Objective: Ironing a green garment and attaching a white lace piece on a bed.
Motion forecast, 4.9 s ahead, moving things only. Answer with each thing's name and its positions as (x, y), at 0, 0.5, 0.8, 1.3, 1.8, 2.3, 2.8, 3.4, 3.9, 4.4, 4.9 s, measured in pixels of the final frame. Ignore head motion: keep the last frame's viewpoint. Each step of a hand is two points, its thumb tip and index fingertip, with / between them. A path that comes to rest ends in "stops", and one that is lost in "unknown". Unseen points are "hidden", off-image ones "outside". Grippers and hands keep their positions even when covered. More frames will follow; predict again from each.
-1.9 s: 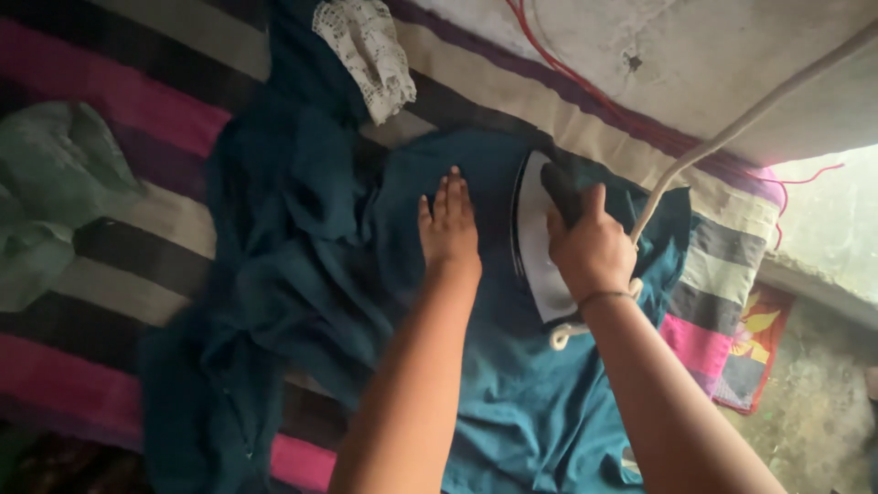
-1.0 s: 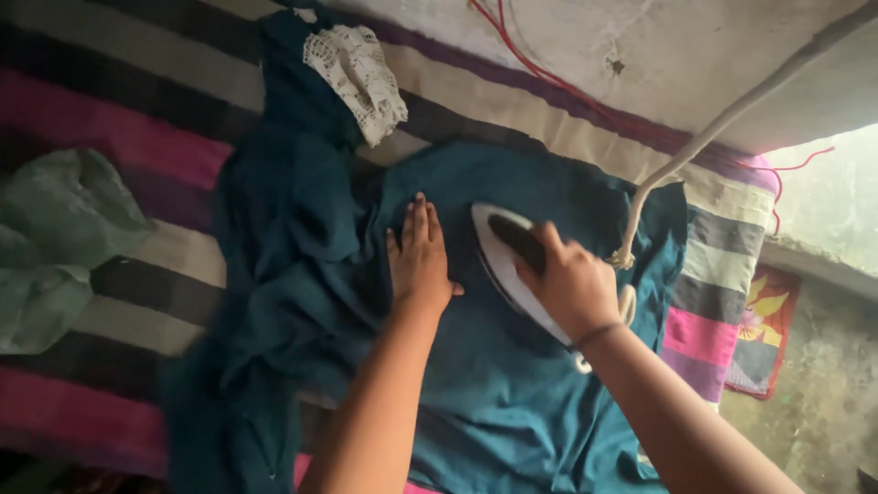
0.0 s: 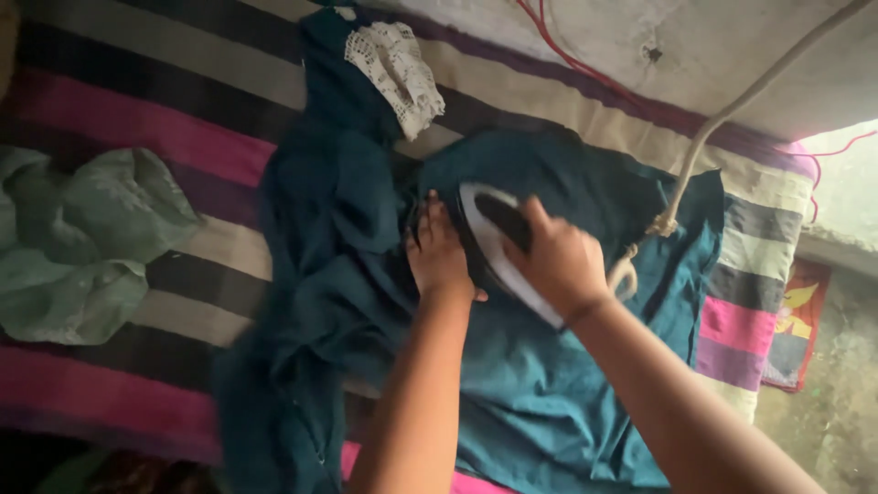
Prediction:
white and black clothes iron: (519, 251) (526, 265) (555, 230) (583, 264) (600, 271) (602, 255) (611, 280) (588, 297) (598, 278) (615, 259) (615, 233)
left hand: (478, 296)/(436, 200) (479, 299)/(443, 207) (465, 272)/(461, 233) (462, 278)/(454, 239) (459, 276)/(450, 239) (486, 295)/(467, 235) (482, 298)/(463, 236) (481, 298)/(466, 236) (497, 289)/(508, 218) (514, 254)/(534, 195) (507, 239)/(535, 187)
right hand: (504, 240)/(527, 212) (518, 249)/(545, 218) (548, 212)/(575, 187) (573, 252)/(595, 228) (581, 262)/(598, 240) (585, 249)/(604, 229) (591, 276)/(610, 258) (573, 287)/(594, 273) (590, 260)/(623, 243) (614, 235)/(646, 225) (607, 217)/(634, 206)

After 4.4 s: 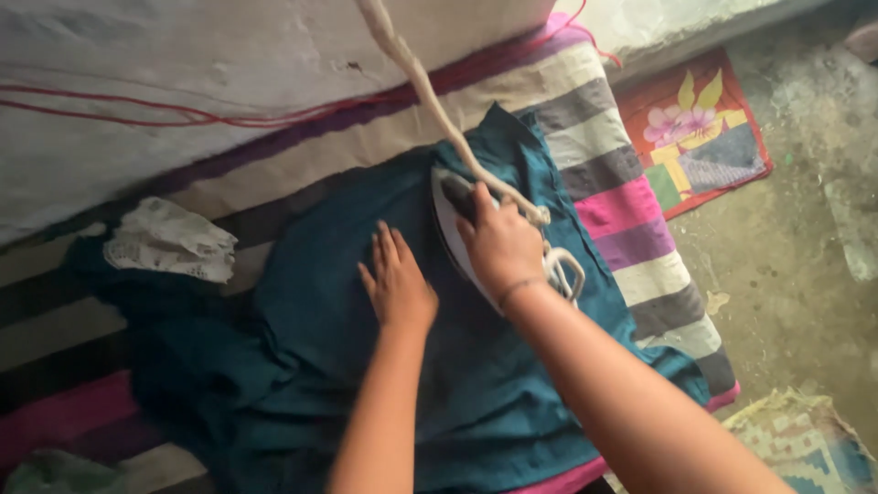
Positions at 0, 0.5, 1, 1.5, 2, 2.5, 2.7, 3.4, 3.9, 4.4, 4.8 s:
white and black clothes iron: (480, 236) (466, 212) (478, 213) (619, 164) (631, 175) (627, 163) (628, 161) (603, 192) (603, 191) (595, 195) (595, 207)
teal green garment with white lace cuff: (346, 336) (346, 336) (346, 336) (381, 308) (457, 291) (464, 272) (467, 272) (457, 265) (424, 277) (412, 282) (408, 274)
left hand: (421, 284)/(392, 231) (411, 273)/(389, 222) (423, 283)/(388, 239) (470, 262)/(468, 256) (439, 207)/(422, 168) (475, 133)/(463, 104) (481, 121)/(485, 104) (447, 111)/(439, 73) (407, 165)/(364, 132) (366, 189)/(344, 149) (474, 213)/(454, 176)
right hand: (461, 220)/(481, 188) (447, 208)/(462, 176) (462, 217)/(471, 181) (642, 194)/(636, 142) (646, 192)/(638, 148) (647, 184)/(654, 141) (644, 181)/(659, 137) (609, 206)/(628, 170) (607, 199)/(635, 164) (601, 199)/(624, 165) (600, 218)/(621, 178)

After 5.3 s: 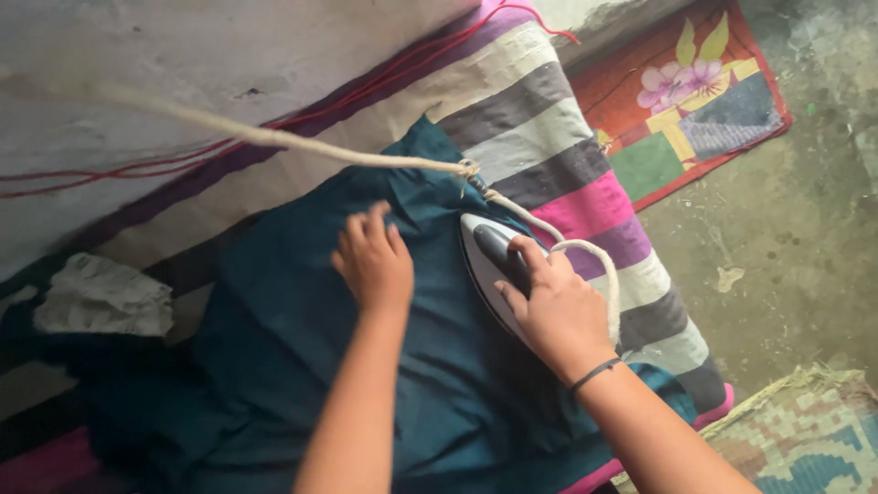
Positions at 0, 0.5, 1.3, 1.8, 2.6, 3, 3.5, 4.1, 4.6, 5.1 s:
white and black clothes iron: (508, 274) (521, 238) (472, 267) (452, 256) (401, 210) (399, 211) (435, 236) (446, 211) (391, 240) (411, 235)
teal green garment with white lace cuff: (336, 343) (392, 321) (327, 363) stops
left hand: (396, 228)/(385, 205) (387, 129)/(378, 122) (386, 286)/(340, 228) (387, 297)/(345, 227) (390, 280)/(346, 225) (390, 289)/(341, 225) (376, 294)/(351, 227) (388, 304)/(338, 235) (403, 312)/(342, 257) (410, 329)/(357, 264)
right hand: (499, 286)/(516, 245) (525, 258)/(533, 213) (447, 281)/(450, 246) (424, 262)/(431, 233) (360, 218)/(375, 197) (377, 217)/(382, 185) (416, 215)/(439, 176) (424, 190)/(449, 158) (370, 239)/(373, 209) (394, 232)/(403, 199)

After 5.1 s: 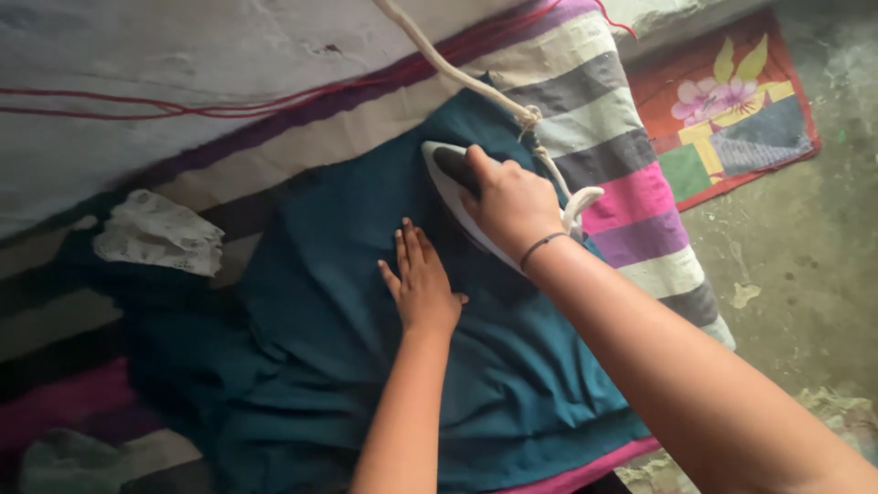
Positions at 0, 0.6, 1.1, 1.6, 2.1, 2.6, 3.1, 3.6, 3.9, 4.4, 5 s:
white and black clothes iron: (480, 199) (539, 249) (529, 280) (428, 189) (441, 209) (524, 196) (513, 154) (509, 169) (506, 228) (493, 262) (507, 276)
left hand: (458, 298)/(416, 228) (473, 319)/(422, 245) (465, 321)/(390, 254) (431, 303)/(375, 245) (414, 294)/(385, 242) (433, 294)/(405, 249) (430, 295)/(405, 252) (424, 297)/(401, 253) (446, 313)/(394, 260) (443, 319)/(388, 267) (449, 325)/(382, 277)
right hand: (464, 194)/(476, 163) (527, 250)/(535, 215) (513, 300)/(513, 275) (408, 186)/(409, 150) (426, 214)/(428, 181) (510, 186)/(529, 156) (495, 141)/(513, 98) (487, 155)/(506, 115) (492, 231)/(495, 195) (478, 281)/(470, 255) (498, 301)/(485, 273)

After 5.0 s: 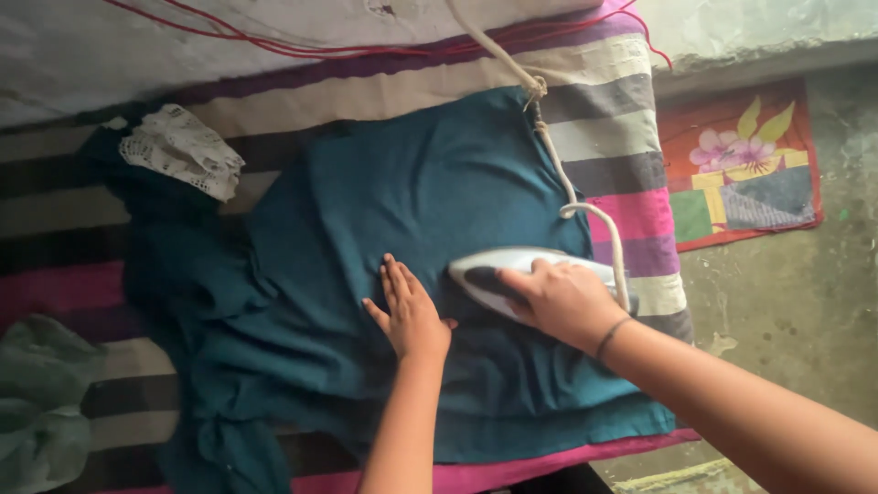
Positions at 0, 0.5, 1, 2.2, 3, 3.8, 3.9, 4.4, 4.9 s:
white and black clothes iron: (524, 284) (528, 284) (533, 269) (541, 245) (526, 217) (578, 195) (555, 224) (437, 225) (363, 162)
teal green garment with white lace cuff: (370, 291) (370, 291) (370, 291) (370, 291) (398, 303) (377, 367) (375, 375) (353, 342) (353, 342)
left hand: (450, 321)/(397, 260) (439, 322)/(402, 261) (425, 317)/(404, 270) (459, 293)/(428, 279) (458, 299)/(462, 296) unknown
right hand: (511, 305)/(504, 277) (519, 306)/(514, 283) (527, 276)/(534, 250) (529, 225)/(528, 190) (551, 227)/(558, 167) (600, 221)/(608, 172) (584, 243)/(591, 193) (474, 248)/(482, 201) (405, 180)/(409, 133)

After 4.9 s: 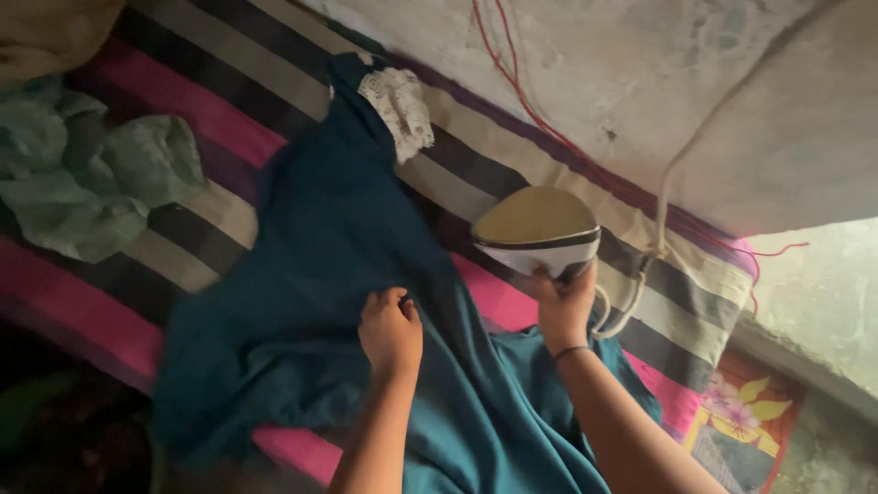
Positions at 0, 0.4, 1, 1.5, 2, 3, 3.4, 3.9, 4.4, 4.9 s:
white and black clothes iron: (536, 237) (565, 190) stops
teal green garment with white lace cuff: (364, 329) (364, 329) (416, 368) (510, 468) (528, 461) (536, 457) (526, 471) (531, 477) (524, 480) (523, 485)
left hand: (407, 301)/(401, 294) (404, 288)/(386, 268) (418, 323)/(419, 325) outside (451, 368)/(449, 345) (461, 359)/(459, 336) (442, 349)/(448, 337) (449, 350)/(493, 338) (400, 316)/(392, 295) (394, 297)/(377, 270)
right hand: (539, 267)/(566, 241) (560, 230)/(599, 205) (495, 356)/(486, 326) (666, 479)/(651, 465) (487, 395)/(502, 355) (484, 396)/(502, 372) (501, 405)/(511, 399) (512, 400)/(518, 391) (529, 397)/(535, 388) (446, 463)/(460, 446)

